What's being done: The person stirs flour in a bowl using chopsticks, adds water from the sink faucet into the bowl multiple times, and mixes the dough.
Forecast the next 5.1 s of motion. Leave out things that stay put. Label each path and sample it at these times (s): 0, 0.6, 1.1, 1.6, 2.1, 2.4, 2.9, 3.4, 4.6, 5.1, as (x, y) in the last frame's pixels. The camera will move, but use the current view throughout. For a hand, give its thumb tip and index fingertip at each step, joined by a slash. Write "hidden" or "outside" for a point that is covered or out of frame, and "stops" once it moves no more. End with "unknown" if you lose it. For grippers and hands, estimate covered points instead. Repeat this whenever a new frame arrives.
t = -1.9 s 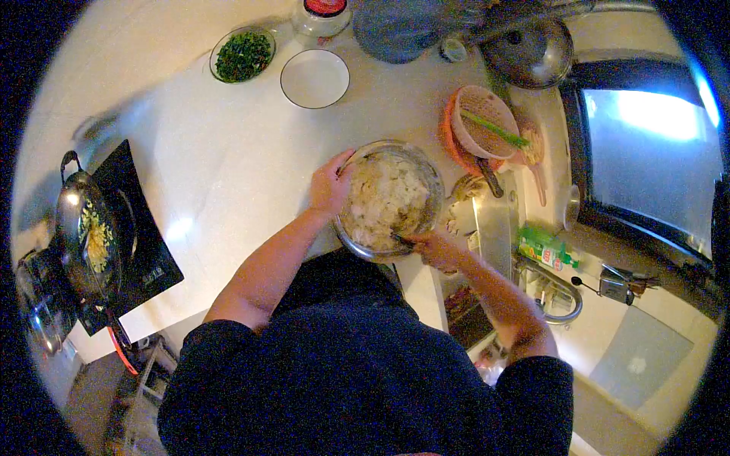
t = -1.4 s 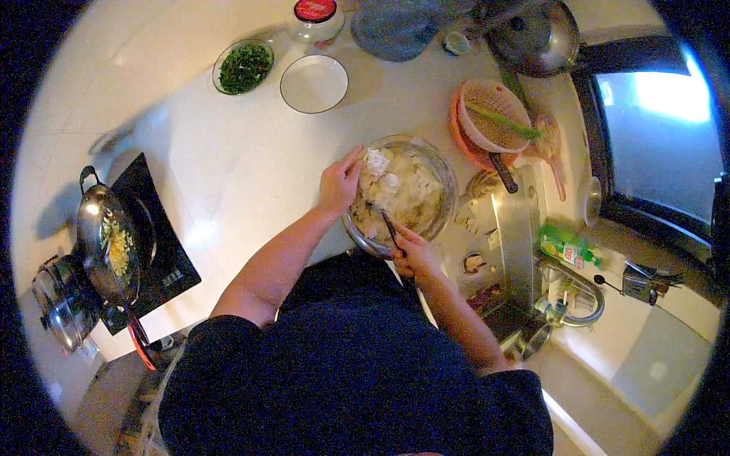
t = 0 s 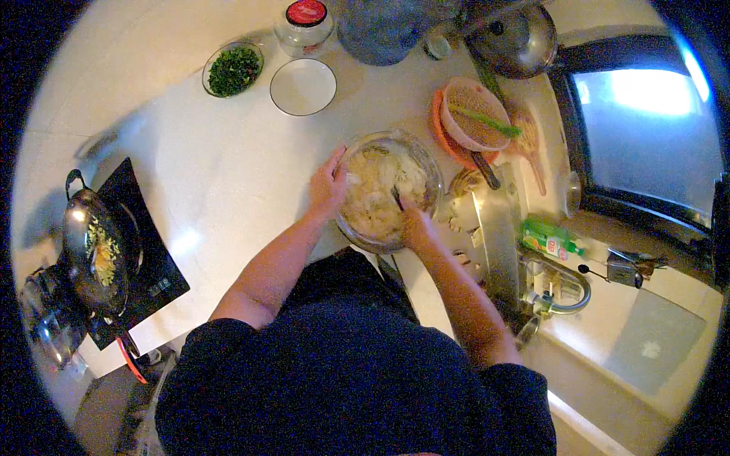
pair of dark chopsticks: (398, 199) (383, 211) (371, 205) (415, 185) (431, 204) (385, 215) (433, 178) (404, 202) (407, 229) (409, 216)
right hand: (405, 209)/(401, 196) (391, 226)/(381, 201) (389, 220)/(372, 199) (434, 198)/(420, 181) (451, 218)/(434, 199) (397, 223)/(383, 197) (441, 192)/(431, 176) (411, 214)/(403, 209) (418, 238)/(407, 226) (414, 229)/(408, 213)

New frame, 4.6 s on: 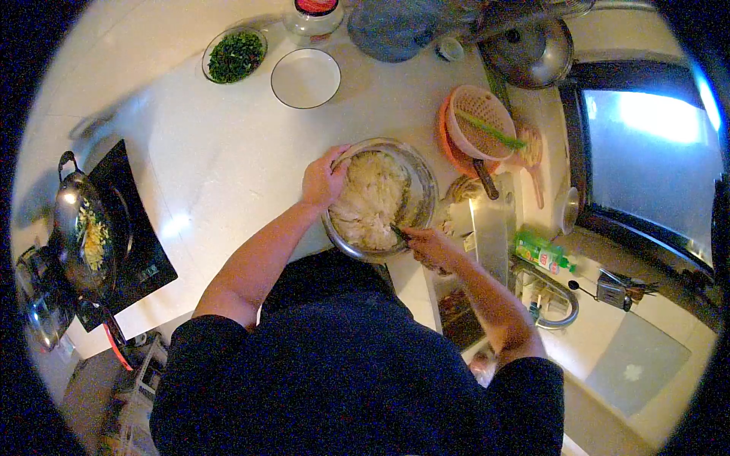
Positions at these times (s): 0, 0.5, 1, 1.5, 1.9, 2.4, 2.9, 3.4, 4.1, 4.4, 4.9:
pair of dark chopsticks: (401, 234) (404, 222) (373, 225) (385, 210) (389, 197) (431, 209) (422, 234) (372, 223) (379, 201) (427, 223) (416, 238)
right hand: (412, 245)/(401, 231) (408, 236)/(404, 218) (384, 239)/(373, 218) (398, 228)/(388, 207) (396, 214)/(385, 197) (456, 230)/(440, 212) (433, 238)/(421, 233) (377, 228)/(371, 214) (390, 217)/(382, 203) (442, 238)/(429, 220) (430, 246)/(418, 233)

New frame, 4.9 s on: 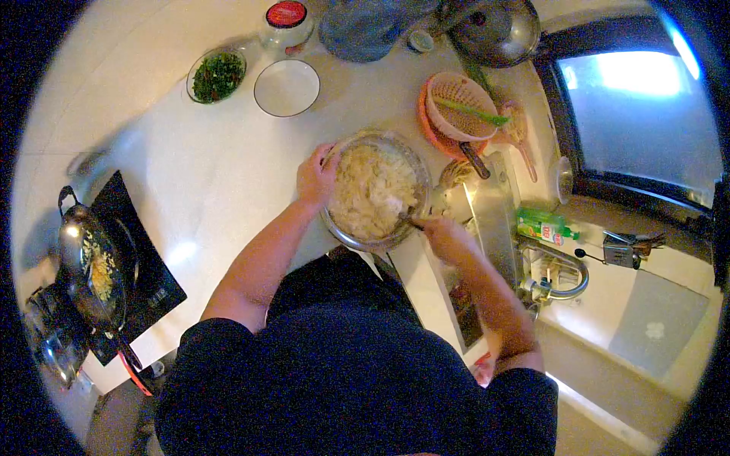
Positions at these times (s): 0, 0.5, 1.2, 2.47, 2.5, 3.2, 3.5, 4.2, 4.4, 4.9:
pair of dark chopsticks: (414, 223) (402, 227) (423, 232) (395, 227) (383, 231) (425, 212) (410, 238) (405, 218) (404, 189) (417, 209)
right hand: (428, 230)/(415, 219) (416, 239)/(402, 223) (433, 235)/(419, 229) (418, 238)/(399, 222) (411, 241)/(390, 224) (443, 221)/(429, 210) (422, 238)/(403, 230) (416, 226)/(408, 211) (414, 202)/(410, 184) (428, 219)/(420, 208)

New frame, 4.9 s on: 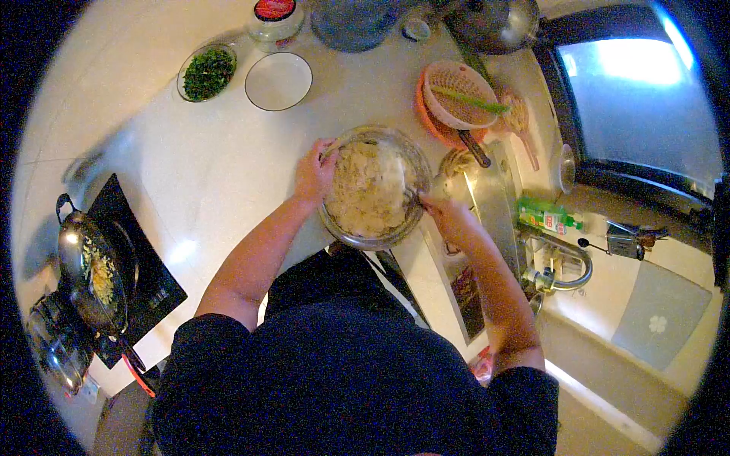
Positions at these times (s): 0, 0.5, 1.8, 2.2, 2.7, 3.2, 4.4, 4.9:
steel mixing bowl of dough: (373, 187) (373, 187) (403, 211) (471, 250) (482, 263) (485, 268) (458, 245) (373, 186)
pair of dark chopsticks: (416, 199) (407, 223) (494, 295) (494, 295) (494, 295) (494, 295) (494, 295) (399, 221)
left hand: (338, 152)/(332, 141) (334, 153)/(328, 142) (369, 229)/(364, 203) (449, 253)/(448, 238) (463, 259)/(465, 246) (471, 264)/(468, 249) (432, 270)/(422, 252) (341, 219)/(329, 196)
right hand: (426, 210)/(418, 199) (419, 231)/(409, 217) (443, 247)/(439, 237) (529, 270)/(532, 267) (518, 241)/(519, 240) (511, 243)/(511, 243) (514, 277)/(515, 274) (417, 237)/(411, 222)

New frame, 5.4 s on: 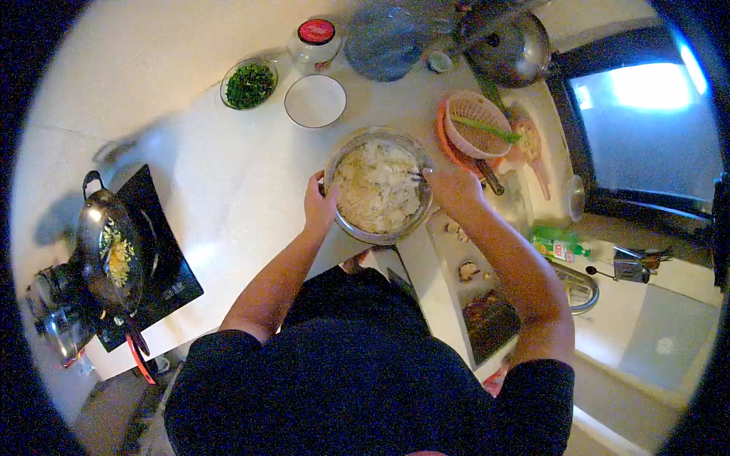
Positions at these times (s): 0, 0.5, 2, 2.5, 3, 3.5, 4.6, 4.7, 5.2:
pair of dark chopsticks: (420, 176) (425, 194) (424, 196) (425, 215) (378, 237) (408, 198) (402, 220) (411, 213) (393, 218)
left hand: (336, 184)/(322, 174) (336, 170)/(325, 169) (339, 166)/(333, 154) (343, 172)/(336, 162) (345, 166)/(341, 155) (343, 166)/(340, 153) (345, 165)/(344, 154) (344, 165)/(343, 153) (340, 165)/(337, 152)
right hand: (435, 187)/(437, 184) (437, 198)/(429, 197) (448, 209)/(435, 196) (433, 215)/(418, 215) (382, 239)/(376, 229) (416, 211)/(409, 194) (410, 229)/(401, 214) (422, 224)/(413, 210) (407, 225)/(393, 213)

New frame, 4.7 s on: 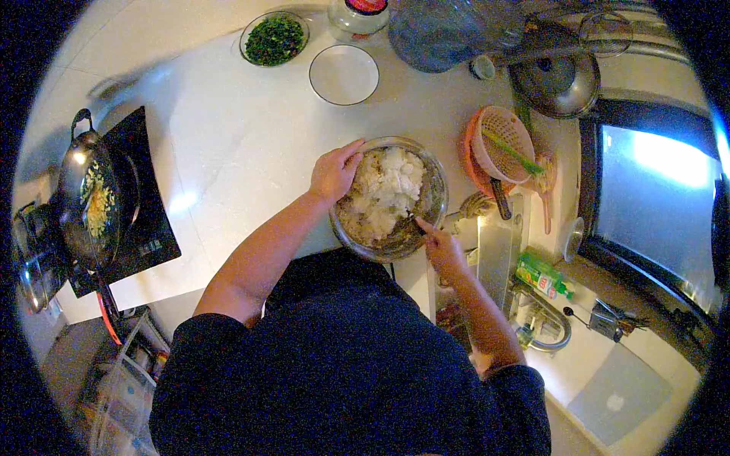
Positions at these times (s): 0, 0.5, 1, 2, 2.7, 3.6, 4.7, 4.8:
pair of dark chopsticks: (417, 222) (398, 223) (388, 200) (412, 209) (374, 216) (414, 222) (368, 242) (364, 238)
left hand: (360, 155)/(362, 142) (356, 155)/(355, 139) (356, 155)/(354, 138) (355, 156)/(355, 139) (357, 155)/(357, 139) (359, 153)/(361, 139) (372, 161)/(375, 146) (373, 162)/(376, 146)
right hand: (427, 238)/(420, 220) (410, 235)/(398, 217) (404, 223)/(392, 196) (422, 219)/(410, 201) (380, 226)/(371, 209) (432, 240)/(413, 226) (375, 248)/(367, 242) (371, 243)/(364, 237)

